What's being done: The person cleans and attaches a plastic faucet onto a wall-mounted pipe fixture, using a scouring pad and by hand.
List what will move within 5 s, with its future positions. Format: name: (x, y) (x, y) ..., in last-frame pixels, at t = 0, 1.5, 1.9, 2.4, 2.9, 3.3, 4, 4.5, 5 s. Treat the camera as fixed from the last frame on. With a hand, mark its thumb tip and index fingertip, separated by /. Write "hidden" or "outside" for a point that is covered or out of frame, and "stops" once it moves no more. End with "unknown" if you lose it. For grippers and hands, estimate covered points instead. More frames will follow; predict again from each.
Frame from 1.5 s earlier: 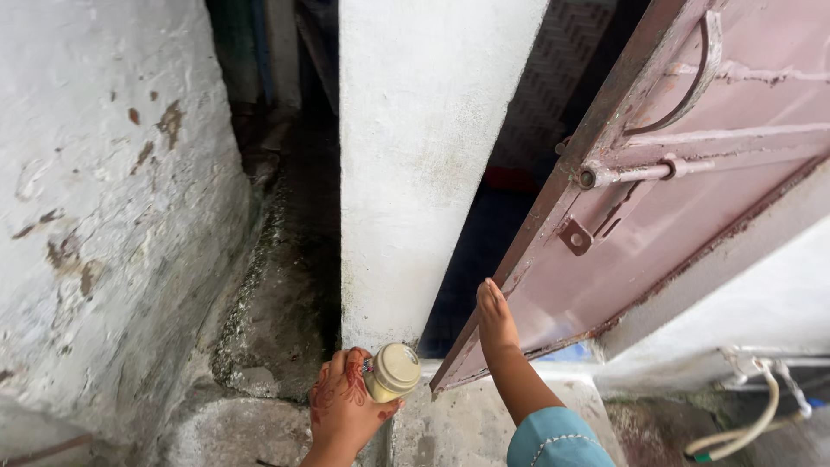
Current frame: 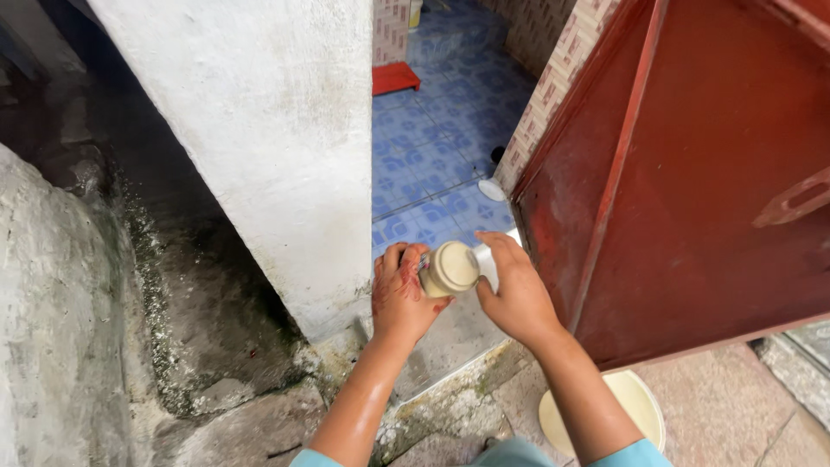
cream plastic jar of cleaning powder: (449, 270) (559, 30) (554, 20) outside outside outside outside outside outside
steel wool scouring pad: (423, 263) (531, 34) (530, 19) outside outside outside outside outside outside
left hand: (452, 300)/(427, 249) (561, 62)/(533, 18) (557, 47)/(531, 5) outside outside outside outside outside outside
right hand: (481, 280)/(480, 234) (567, 48)/(562, 5) (561, 40)/(549, 2) outside outside outside outside outside outside

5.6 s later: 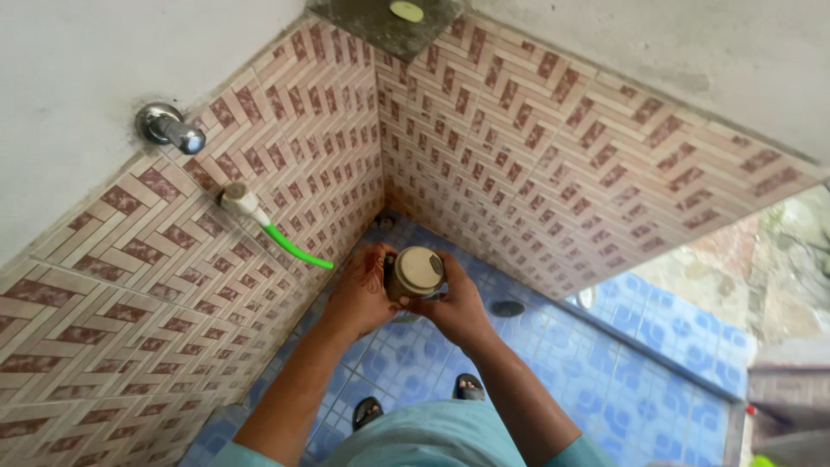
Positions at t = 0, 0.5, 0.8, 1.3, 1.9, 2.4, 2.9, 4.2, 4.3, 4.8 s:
cream plastic jar of cleaning powder: (416, 275) (434, 283) (459, 282) (522, 284) (549, 304) (533, 313) (528, 313) (405, 299) (404, 299) (446, 289)
steel wool scouring pad: (389, 266) (404, 273) (428, 272) (481, 278) (490, 299) (466, 303) (462, 313) (315, 227) (318, 229) (360, 236)
left hand: (402, 300)/(392, 252) (416, 312)/(409, 261) (441, 310)/(432, 259) (491, 314)/(493, 260) (507, 333)/(507, 281) (496, 307)/(471, 299) (470, 276)/(446, 319) (327, 224)/(327, 225) (329, 231)/(330, 224) (379, 236)/(368, 227)
right hand: (404, 303)/(424, 257) (420, 310)/(445, 265) (445, 306)/(468, 259) (500, 310)/(524, 264) (524, 331)/(546, 280) (512, 334)/(531, 288) (507, 331)/(526, 287) (403, 308)/(441, 287) (402, 308)/(440, 286) (442, 298)/(476, 276)

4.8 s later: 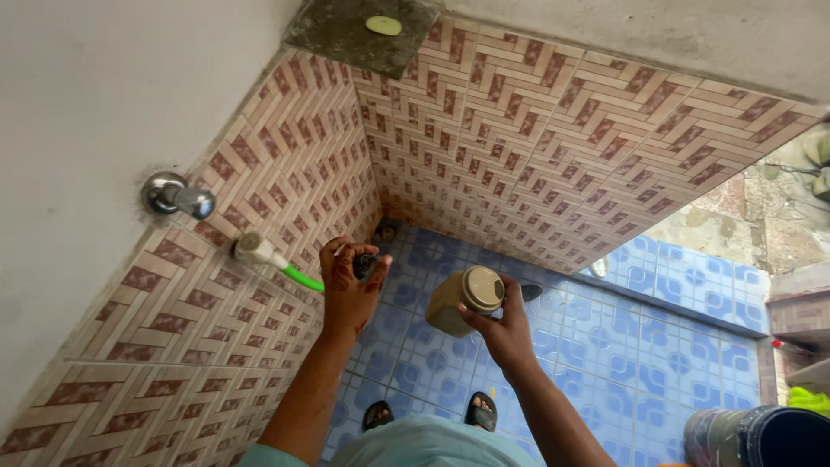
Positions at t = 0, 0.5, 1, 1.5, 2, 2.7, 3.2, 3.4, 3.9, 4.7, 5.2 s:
cream plastic jar of cleaning powder: (466, 300) (505, 316) (475, 301) (443, 294) (433, 324) (440, 338) (440, 341) (440, 342) (437, 340) (408, 363) (388, 362)
steel wool scouring pad: (364, 266) (409, 296) (414, 299) (408, 301) (416, 320) (423, 340) (448, 336) (456, 338) (470, 350) (442, 351) (421, 361)
left hand: (383, 261)/(370, 255) (416, 291)/(417, 277) (423, 300)/(412, 283) (417, 302)/(407, 291) (426, 322)/(415, 312) (429, 347)/(420, 331) (449, 343)/(448, 321) (448, 351)/(439, 320) (438, 351)/(427, 326) (410, 376)/(402, 346) (402, 370)/(408, 364)
right hand: (463, 308)/(491, 277) (503, 319)/(524, 289) (475, 313)/(492, 281) (441, 307)/(457, 283) (425, 333)/(443, 315) (435, 346)/(451, 330) (449, 323)/(441, 323) (457, 327)/(457, 321) (476, 342)/(473, 334) (453, 339)/(435, 338) (433, 346)/(412, 344)

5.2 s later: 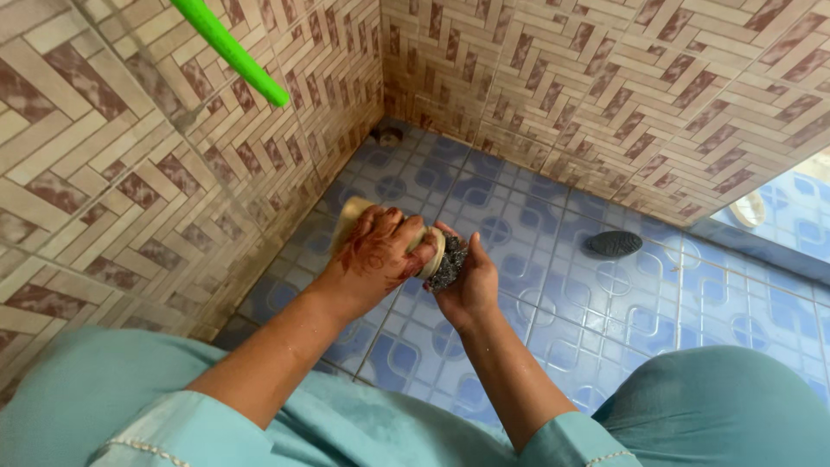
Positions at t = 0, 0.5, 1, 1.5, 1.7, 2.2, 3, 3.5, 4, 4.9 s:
cream plastic jar of cleaning powder: (383, 236) (402, 229) (409, 266) (391, 248) (384, 241) (368, 236) (392, 248) (414, 276) (497, 243) (473, 266)
steel wool scouring pad: (449, 262) (458, 271) (443, 266) (406, 227) (386, 217) (386, 168) (474, 228) (526, 218) (560, 205) (481, 208)
left hand: (412, 260)/(429, 243) (430, 286)/(451, 279) (423, 286)/(432, 244) (413, 272)/(390, 232) (411, 268)/(379, 224) (390, 261)/(346, 212) (405, 276)/(366, 220) (423, 298)/(404, 256) (507, 261)/(486, 224) (333, 129)/(333, 88)
right hand: (477, 232)/(436, 224) (469, 245)/(443, 242) (450, 231)/(438, 241) (393, 226)/(389, 197) (372, 221)/(365, 196) (369, 167)/(375, 157) (474, 189)/(467, 191) (528, 193)/(521, 193) (572, 184)/(560, 176) (495, 182)/(481, 178)

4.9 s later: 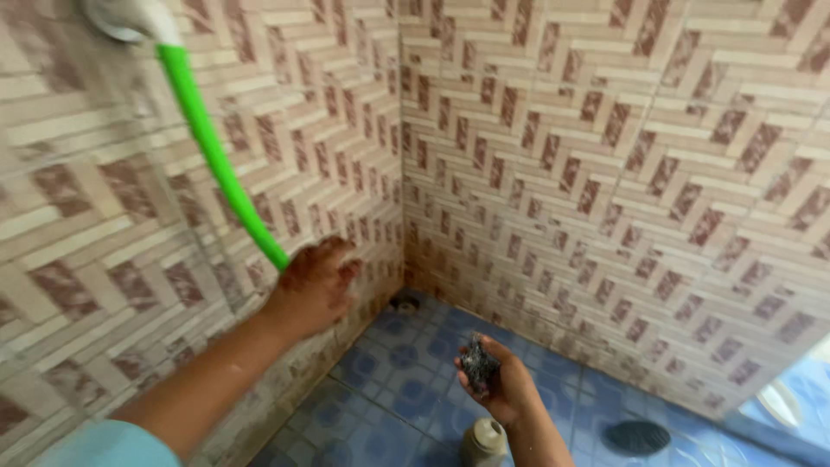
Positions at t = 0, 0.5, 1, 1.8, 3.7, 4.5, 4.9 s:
steel wool scouring pad: (479, 365) (364, 342) (350, 312) hidden (340, 326) (289, 103) (125, 11)
left hand: (354, 297)/(358, 268) outside unknown
right hand: (489, 340)/(478, 337) (370, 317)/(353, 328) (361, 293)/(343, 299) (366, 315)/(351, 313) (347, 307)/(337, 311) (292, 78)/(303, 78) (129, 13)/outside

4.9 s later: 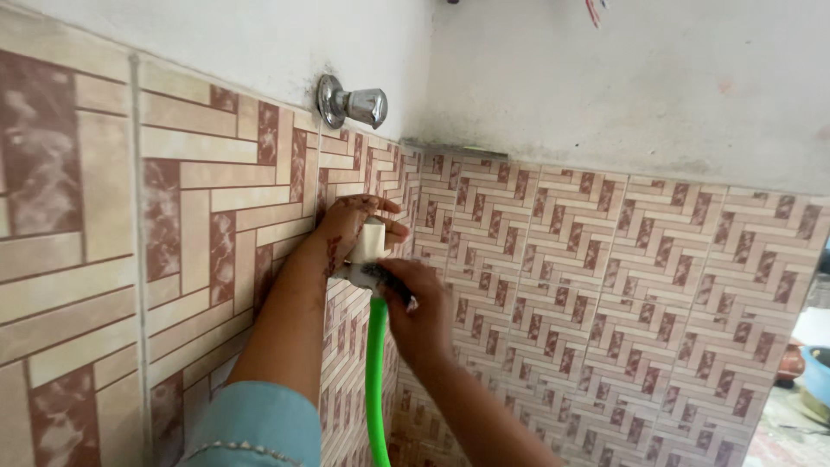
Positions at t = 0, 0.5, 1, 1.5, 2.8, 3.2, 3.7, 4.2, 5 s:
steel wool scouring pad: (386, 280) (391, 311) (452, 372) (441, 413) (361, 273) (373, 276) (384, 308) (354, 269) hidden
short green hose: (375, 383) (375, 383) (358, 418) (357, 453) hidden hidden hidden hidden hidden
left hand: (375, 196)/(394, 210) (350, 205)/(346, 203) (345, 313)/(353, 334) (373, 408)/(373, 436) (328, 404)/(322, 351) (332, 407)/(321, 362) (339, 423)/(327, 382) (350, 421)/(339, 380) (341, 410)/(325, 373)
right hand: (386, 281)/(384, 256) (396, 302)/(388, 288) (466, 358)/(450, 351) (453, 393)/(433, 389) (376, 293)/(356, 278) (373, 302)/(367, 289) (392, 325)/(373, 319) (370, 274)/(358, 266) (334, 311)/(329, 306)

